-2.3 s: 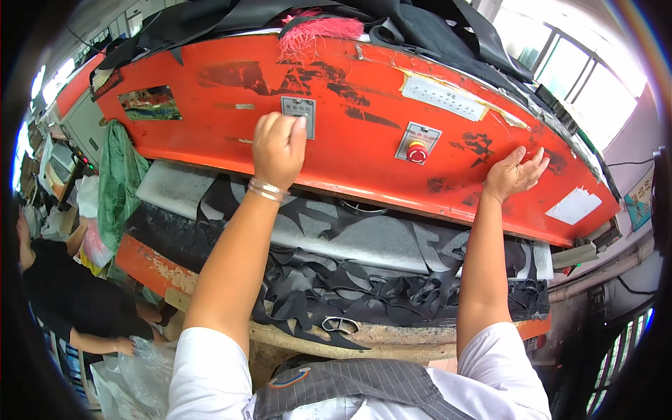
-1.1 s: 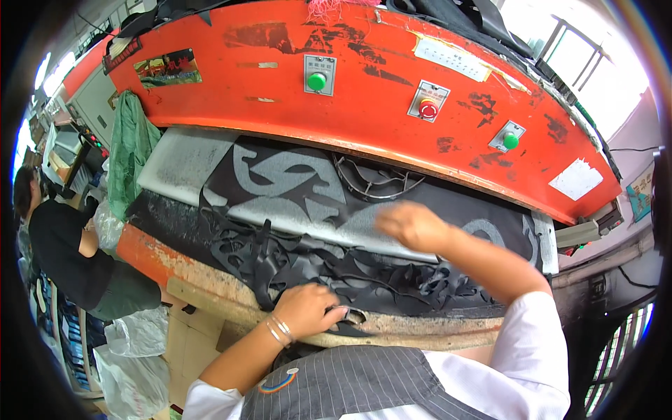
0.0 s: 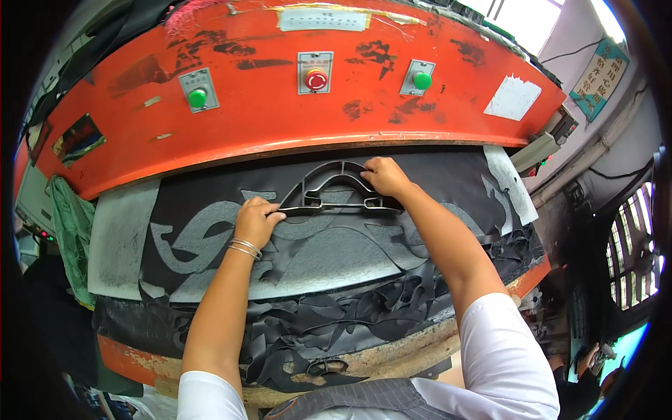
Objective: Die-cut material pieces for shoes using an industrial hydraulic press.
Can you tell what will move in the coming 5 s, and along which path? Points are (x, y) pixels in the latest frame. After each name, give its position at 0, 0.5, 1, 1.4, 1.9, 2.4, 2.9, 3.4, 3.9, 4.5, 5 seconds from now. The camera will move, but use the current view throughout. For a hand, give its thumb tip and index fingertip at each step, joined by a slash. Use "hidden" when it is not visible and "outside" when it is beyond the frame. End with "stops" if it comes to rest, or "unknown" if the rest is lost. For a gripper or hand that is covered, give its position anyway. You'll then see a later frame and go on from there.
large arched steel cutting die: (338, 191) (340, 190) (335, 188) (335, 191) hidden hidden hidden (331, 171) (344, 214) (504, 185) (463, 147)
curved black cut piece: hidden hidden hidden hidden hidden hidden hidden hidden hidden (466, 210) (298, 281)
left hand: (283, 217)/(278, 207) (276, 217)/(273, 212) (270, 217)/(266, 212) (273, 218)/(270, 212) (218, 129)/(213, 141) (316, 372)/(306, 370) (338, 363)/(325, 355) (319, 315)/(317, 313) (297, 212)/(316, 229) (498, 195)/(502, 211) (325, 264)/(328, 275)
right hand: (362, 175)/(366, 173) (383, 221)/(387, 182) (376, 216)/(380, 181) (376, 216)/(380, 181) (416, 114)/(425, 113) (415, 369)/(398, 334) (415, 343)/(401, 325) (364, 187)/(358, 151) (372, 216)/(367, 191) (509, 255)/(493, 217) (481, 199)/(472, 180)

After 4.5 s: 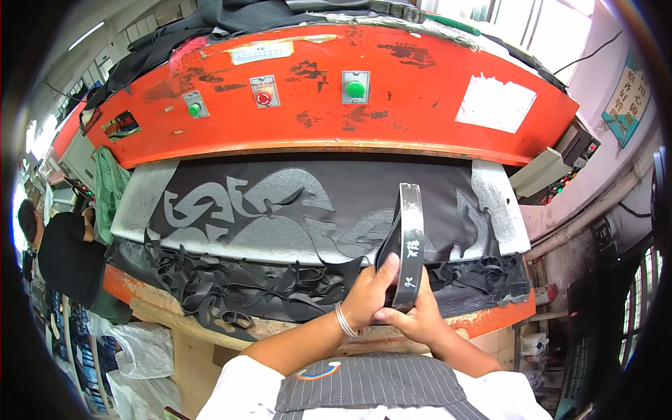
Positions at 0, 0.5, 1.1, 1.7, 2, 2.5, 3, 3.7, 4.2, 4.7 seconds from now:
large arched steel cutting die: (404, 247) (370, 195) (364, 179) (361, 186) (363, 185) (359, 189) (359, 189) (359, 189) (345, 197) (399, 200)
curved black cut piece: (386, 252) (237, 269) (242, 274) stops
left hand: (390, 256)/(412, 270) (237, 265)/(244, 273) (335, 224)/(330, 216) (334, 217)/(334, 212) (336, 214)/(336, 208) (187, 133)/(190, 141) (295, 284)/(292, 287) (333, 317)/(329, 317) (336, 267)/(334, 248) (345, 224)/(341, 204)
right hand: (374, 319)/(385, 274) (378, 252)/(381, 229) (355, 217)/(355, 200) (377, 215)/(389, 202) (378, 213)/(390, 198) (350, 128)/(366, 116) (353, 312)/(358, 289) (354, 245)/(342, 235) (338, 209)/(337, 204) (420, 189)/(424, 188)

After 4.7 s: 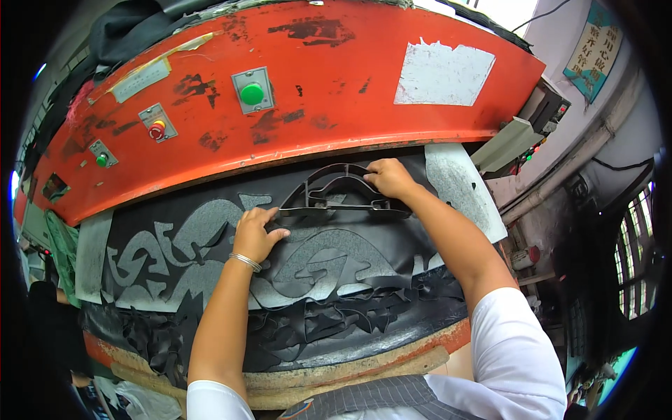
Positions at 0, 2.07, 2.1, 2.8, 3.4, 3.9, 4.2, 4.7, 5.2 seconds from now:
large arched steel cutting die: (342, 193) (330, 196) (329, 196) (330, 196) (321, 195) (334, 190) (341, 187) (354, 181) (316, 191)
left hand: (285, 234)/(276, 212) (270, 224)/(267, 216) (268, 223)/(266, 216) (266, 224)/(264, 216) (261, 219)/(256, 208) (88, 170)/(97, 183) (172, 253)/(171, 267) (302, 372)/(297, 370) (299, 383)/(290, 384)
right hand: (365, 176)/(370, 174) (370, 226)/(375, 185) (368, 226)/(373, 185) (370, 226)/(374, 187) (371, 219)/(378, 179) (261, 121)/(278, 111) (286, 283)/(298, 263) (351, 375)/(343, 358) (335, 215)/(337, 174)

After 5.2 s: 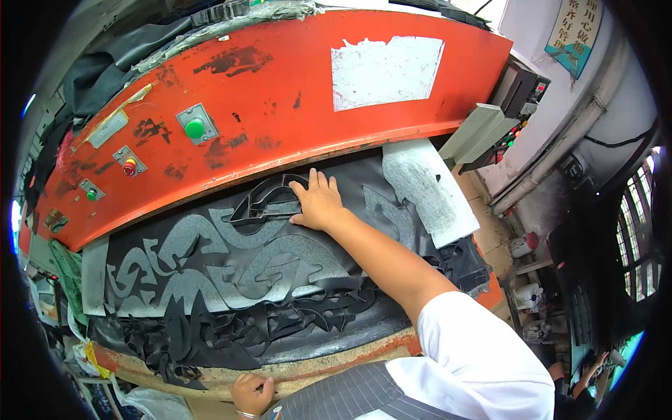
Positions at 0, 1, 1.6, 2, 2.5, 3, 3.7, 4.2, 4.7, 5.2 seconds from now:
large arched steel cutting die: (273, 202) (299, 323) (342, 207) (341, 206) (344, 215) (342, 215) stops
curved black cut piece: hidden (289, 298) (253, 328) (247, 318) (247, 318) (247, 318) (247, 318) (247, 318) hidden hidden
left hand: (273, 383)/(266, 384) (307, 316)/(300, 309) (238, 326)/(224, 295) (357, 304)/(352, 288) (370, 317)/(361, 305) (369, 318)/(359, 306) (375, 320)/(364, 308) (373, 320)/(358, 311) (362, 327)/(347, 316) (347, 321)/(336, 309)
right hand: (295, 223)/(295, 183) (322, 358)/(314, 320) (337, 231)/(372, 215) (332, 222)/(369, 210) (372, 264)/(374, 220) (359, 261)/(367, 236) (360, 261)/(368, 235) (360, 259)/(369, 234) (355, 260)/(363, 236) (355, 262)/(361, 237)

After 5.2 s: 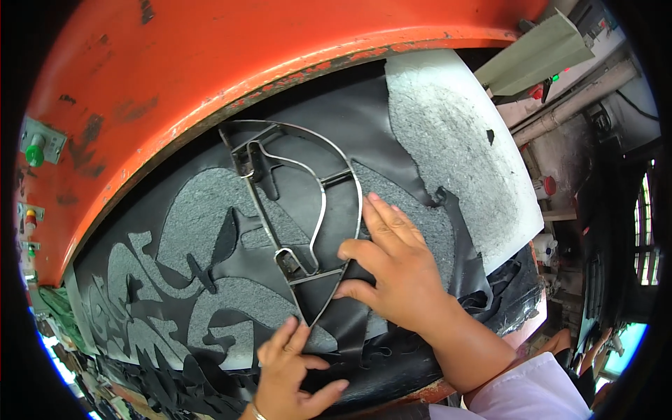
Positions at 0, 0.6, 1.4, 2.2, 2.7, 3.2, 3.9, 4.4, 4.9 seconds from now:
large arched steel cutting die: (299, 210) (312, 205) (312, 208) (316, 207) (319, 203) (316, 204) (321, 199) (287, 229) (287, 229)
left hand: (337, 378)/(318, 365) (291, 284)/(274, 276) (279, 269)/(262, 269) (282, 263)/(267, 265) (294, 265)/(275, 267) (291, 269)/(272, 268) (295, 264)/(277, 265) (207, 278)/(177, 244) (48, 311)/(55, 318)
right hand: (342, 290)/(347, 249) (350, 291)/(361, 249) (348, 291)/(357, 252) (351, 289)/(363, 249) (356, 287)/(370, 247) (353, 291)/(365, 249) (355, 288)/(369, 246) (351, 297)/(372, 208) (56, 283)/(54, 252)

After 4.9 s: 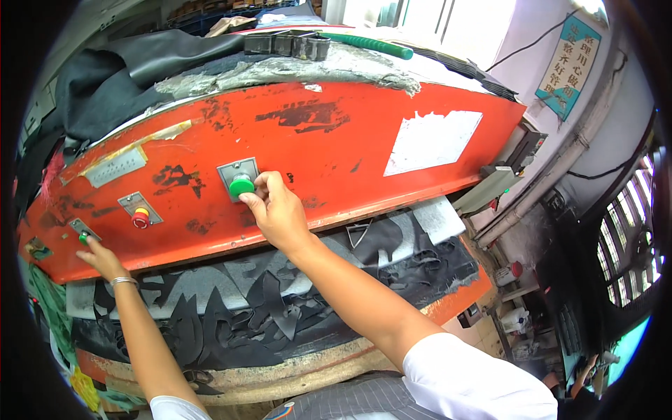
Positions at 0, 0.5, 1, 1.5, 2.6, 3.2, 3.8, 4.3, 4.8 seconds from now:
large arched steel cutting die: (359, 232) (361, 228) (363, 225) (364, 221) (352, 207) (363, 208) (402, 312) (350, 339) (332, 347)
curved black cut piece: (186, 328) (186, 328) (186, 328) (186, 328) (178, 338) (159, 346) (191, 386) (213, 329) (327, 384)
curved black cut piece: (270, 301) (270, 301) (270, 301) (258, 305) (204, 322) (225, 335) (225, 335) (218, 312) hidden
curved black cut piece: hidden hidden hidden hidden hidden hidden (383, 316) (333, 350) (306, 356)
left hand: (87, 235)/(79, 250) (188, 292)/(177, 280) (309, 353)/(300, 352) (284, 306)/(269, 296) (201, 332)/(187, 321) (149, 346)/(136, 345) (188, 382)/(183, 360) (212, 323)/(203, 312) (326, 388)/(325, 389)
right hand: (244, 201)/(259, 188) (296, 304)/(305, 286) (339, 359)/(337, 341) (347, 230)/(372, 208) (344, 234)/(351, 225) (363, 234)/(371, 230) (410, 341)/(405, 328) (366, 370)/(361, 361) (358, 372)/(339, 361)

